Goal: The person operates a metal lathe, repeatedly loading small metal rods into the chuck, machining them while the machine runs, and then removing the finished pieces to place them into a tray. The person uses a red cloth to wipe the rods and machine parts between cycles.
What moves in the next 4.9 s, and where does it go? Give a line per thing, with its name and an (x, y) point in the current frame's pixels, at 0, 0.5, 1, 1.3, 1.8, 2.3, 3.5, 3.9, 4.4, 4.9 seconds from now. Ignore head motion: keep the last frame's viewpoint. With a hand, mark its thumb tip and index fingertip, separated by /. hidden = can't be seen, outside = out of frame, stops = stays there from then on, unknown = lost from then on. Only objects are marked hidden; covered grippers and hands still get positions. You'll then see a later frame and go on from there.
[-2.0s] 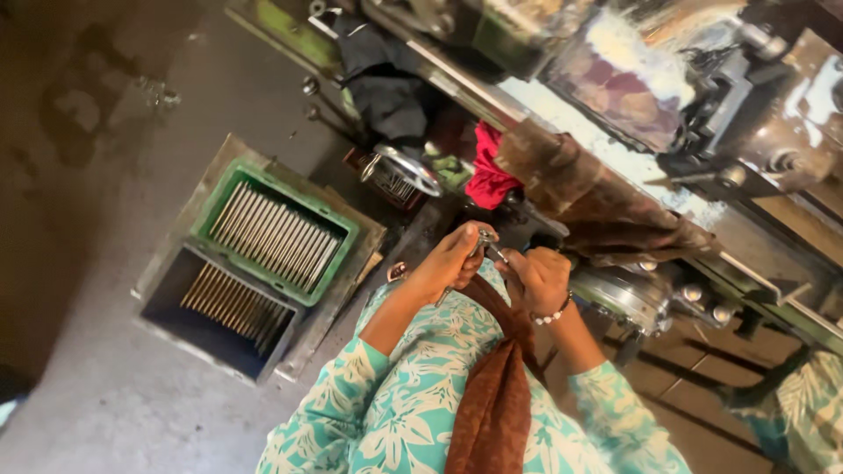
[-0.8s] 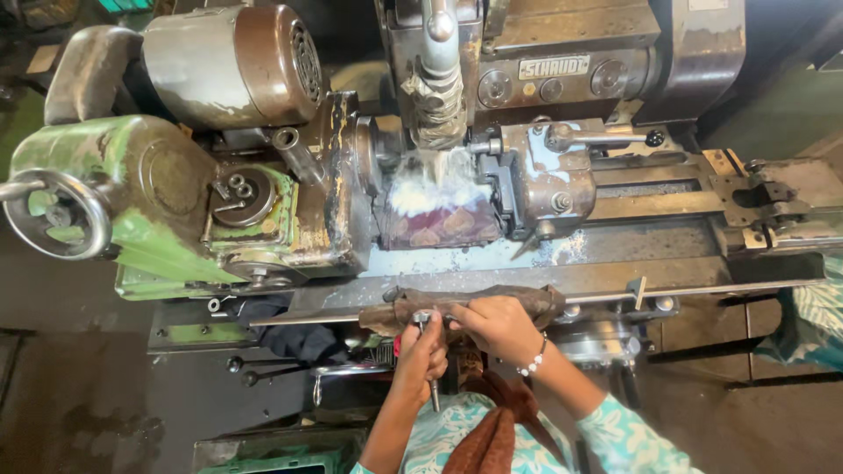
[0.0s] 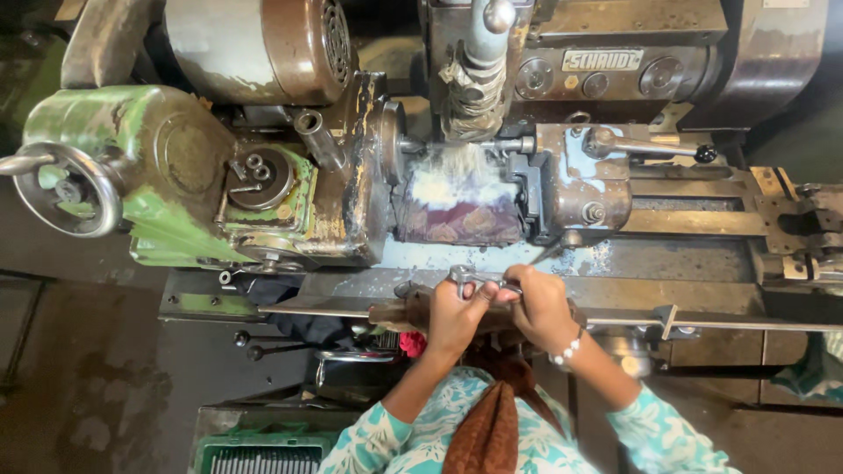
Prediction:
steel rod: (461, 291) (504, 205) (498, 211) (483, 179) (479, 184) (466, 160) (469, 149) (463, 147) stops
steel rod: (464, 146) (464, 146) (464, 146) (464, 146) (479, 193) (466, 170) (471, 159) (463, 156) (461, 155) (458, 178)
metal driving collar: (461, 275) (505, 190) (498, 164) (482, 162) (460, 158) (442, 154) (444, 148) (433, 148) stops
metal driving collar: hidden (431, 144) (431, 144) (431, 144) (432, 163) (432, 179) (435, 170) (423, 169) stops
small metal wrench: (498, 282) (553, 204) hidden hidden hidden hidden hidden hidden hidden hidden
left hand: (495, 281)/(475, 299) (548, 205)/(538, 215) (503, 161)/(505, 177) (467, 148)/(465, 149) (459, 136)/(465, 143) (446, 150)/(443, 150) (446, 144)/(447, 144) (434, 141)/(436, 143) (437, 141)/(438, 143) (433, 153)/(434, 151)
right hand: (504, 287)/(508, 275) (560, 198)/(581, 223) (651, 144)/(658, 161) (675, 156)/(703, 146) (696, 145)/(699, 153) (681, 158)/(700, 153) (693, 148)/(703, 152) (687, 149)/(702, 149) (681, 181)/(698, 185) (755, 204)/(763, 211)

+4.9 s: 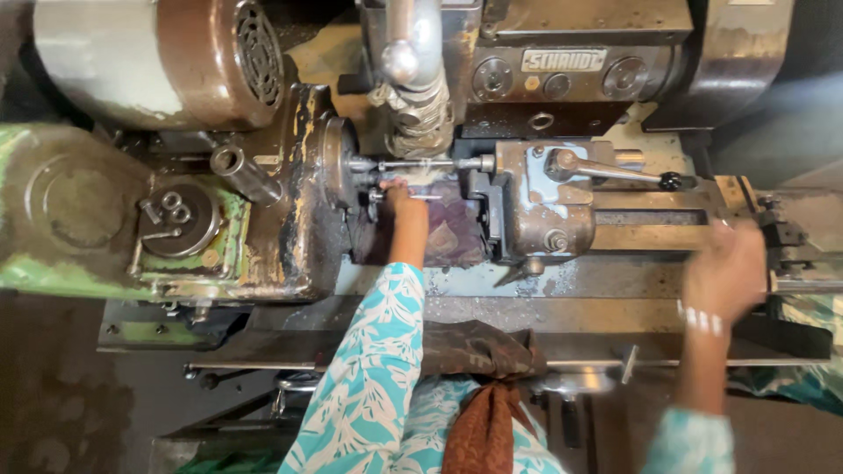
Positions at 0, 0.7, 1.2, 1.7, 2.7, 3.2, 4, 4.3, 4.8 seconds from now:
steel rod: (414, 198) (224, 332) outside outside outside outside outside stops
metal driving collar: (375, 196) (221, 321) outside outside outside (380, 462) (387, 466) outside (393, 473)
small metal wrench: hidden hidden hidden (319, 436) outside (417, 432) (419, 426) (418, 432) (422, 433)
left hand: (386, 170)/(388, 168) (245, 320)/(250, 325) (246, 448)/(243, 458) (290, 452)/(285, 472) outside/(321, 471) outside outside outside outside
right hand: (715, 238)/(722, 244) (527, 351)/(528, 346) (378, 390)/(376, 399) (328, 428)/(321, 441) outside (412, 432)/(416, 426) (414, 427)/(416, 420) (414, 434)/(416, 427) (419, 434)/(420, 428)

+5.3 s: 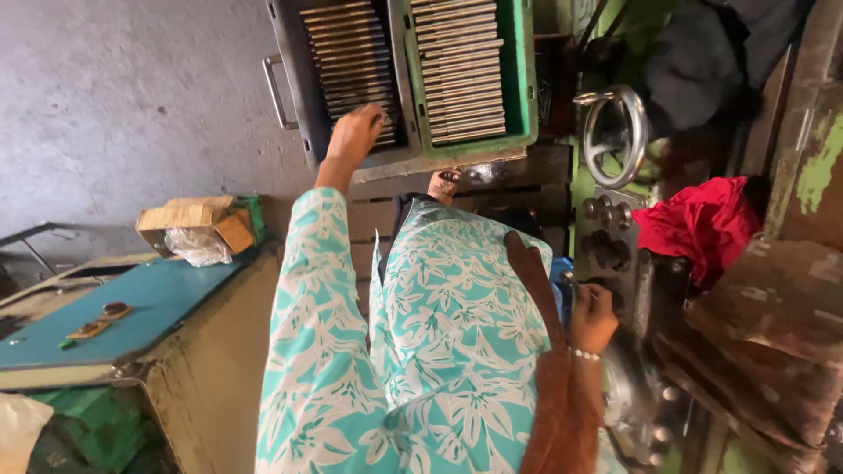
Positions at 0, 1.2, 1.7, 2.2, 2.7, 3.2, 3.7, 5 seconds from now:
steel rod: (361, 125) (560, 259) (601, 280) (656, 297) (709, 314) (761, 354) outside outside
metal driving collar: (568, 278) (618, 249) (638, 274) (700, 282) (758, 290) (812, 359) outside hidden
small metal wrench: (584, 290) (624, 277) (647, 317) (703, 344) (757, 371) (810, 397) outside hidden
left hand: (386, 114)/(383, 106) (616, 225)/(575, 257) (629, 256)/(622, 275) (605, 362)/(642, 346) (770, 275)/(725, 303) (810, 380)/(786, 360) outside outside
right hand: (584, 287)/(589, 286) (612, 282)/(630, 286) (640, 311)/(659, 317) (565, 311)/(552, 324) (782, 382)/(796, 377) (780, 406)/(813, 415) outside outside

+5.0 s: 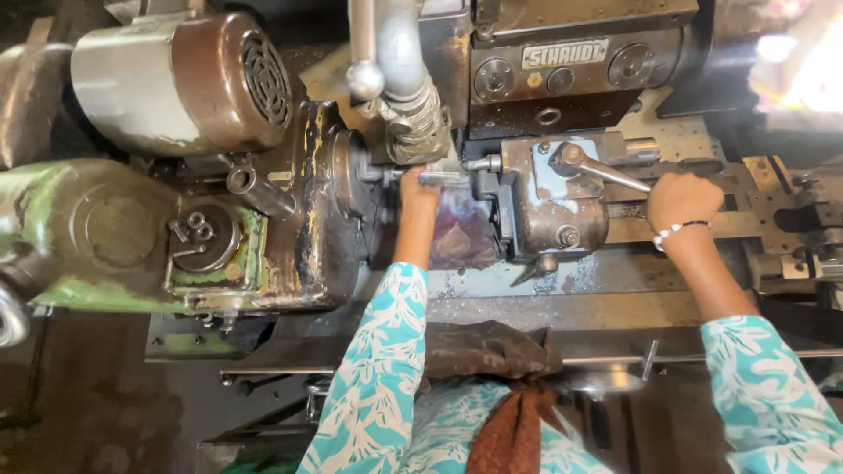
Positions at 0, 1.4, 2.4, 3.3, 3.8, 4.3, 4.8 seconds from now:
steel rod: (435, 171) (436, 202) (430, 186) (429, 187) (427, 196) (401, 229) outside
steel rod: (441, 179) (435, 187) (430, 173) stops
metal driving collar: (391, 175) (394, 208) (388, 194) (388, 195) (385, 204) (367, 205) outside
tailstock lever with black knob: (619, 178) (628, 155) (632, 156) (630, 171) (631, 162) stops
left hand: (423, 150)/(423, 152) (408, 175)/(405, 173) (397, 159)/(401, 162) (395, 163)/(407, 163) (396, 171)/(396, 174) (389, 189)/(389, 186) (276, 454)/(266, 468)
right hand: (669, 180)/(671, 189) (661, 162)/(679, 155) (662, 161)/(680, 157) (663, 192)/(677, 191) (667, 178)/(703, 173) (588, 372)/(591, 379) (532, 376)/(540, 377)

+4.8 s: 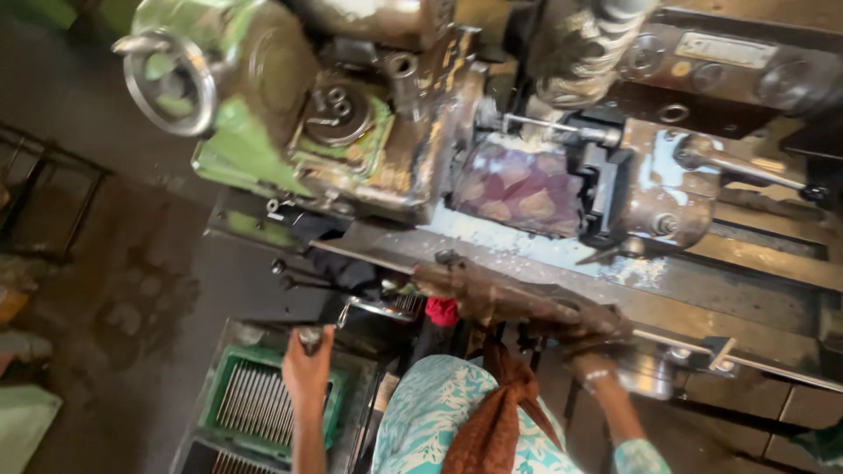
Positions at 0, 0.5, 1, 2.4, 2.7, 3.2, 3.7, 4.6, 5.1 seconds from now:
steel rod: (310, 342) (379, 362) (306, 426) (370, 417) (308, 424) (305, 433) stops
steel rod: hidden hidden hidden hidden hidden hidden outside (275, 435) (346, 442)
metal driving collar: (310, 337) (389, 353) (371, 403) (371, 371) (403, 377) (449, 387) (466, 380) (399, 390) (347, 397)
small metal wrench: hidden hidden (404, 386) (386, 371) (467, 359) (461, 381) (477, 372) (437, 376) (376, 388)
left hand: (332, 329)/(317, 340) (413, 347)/(398, 358) (366, 404)/(353, 413) (362, 382)/(382, 379) (329, 396)/(318, 384) (288, 471)/(275, 468) outside/(290, 458) (279, 434)/(282, 428) (334, 416)/(351, 402)
right hand: (564, 352)/(569, 356) (437, 334)/(429, 345) (403, 369)/(402, 385) (375, 372)/(383, 365) (452, 355)/(461, 351) (455, 381)/(462, 376) (474, 371)/(479, 367) (424, 378)/(429, 373) (374, 389)/(380, 381)

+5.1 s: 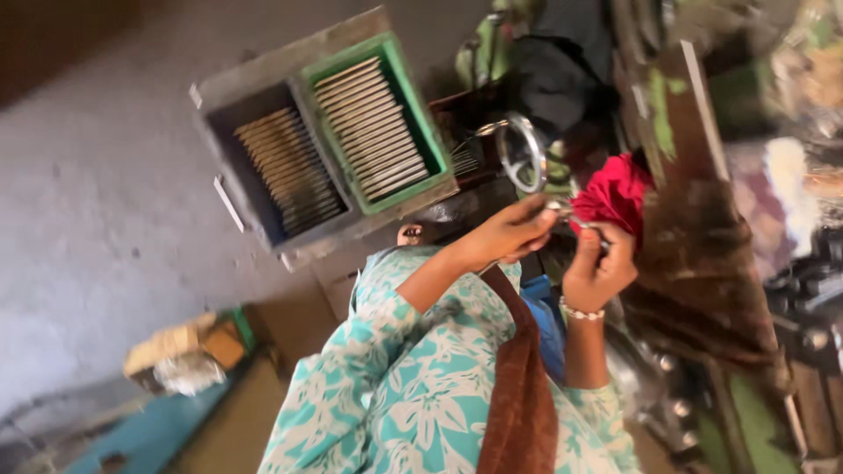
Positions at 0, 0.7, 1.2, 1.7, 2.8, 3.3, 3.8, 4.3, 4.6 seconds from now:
steel rod: hidden hidden hidden hidden hidden outside outside outside (821, 214)
steel rod: (520, 240) (524, 239) (517, 244) hidden (682, 279) outside (799, 231) outside (795, 220)
metal driving collar: (557, 208) (533, 232) (516, 236) hidden (734, 235) outside (836, 194) (829, 184) (825, 179)
metal driving collar: hidden hidden hidden hidden hidden outside outside outside (834, 168)
small metal wrench: (587, 228) (553, 251) (521, 247) hidden (825, 296) outside hidden hidden hidden
left hand: (548, 212)/(556, 216) (536, 236)/(541, 223) (528, 254)/(536, 223) (580, 174)/(571, 186) (745, 255)/(741, 236) outside outside outside outside
right hand: (591, 228)/(594, 226) (569, 265)/(557, 258) (538, 236)/(527, 255) (550, 224)/(554, 221) (812, 301)/(842, 317) outside outside outside outside

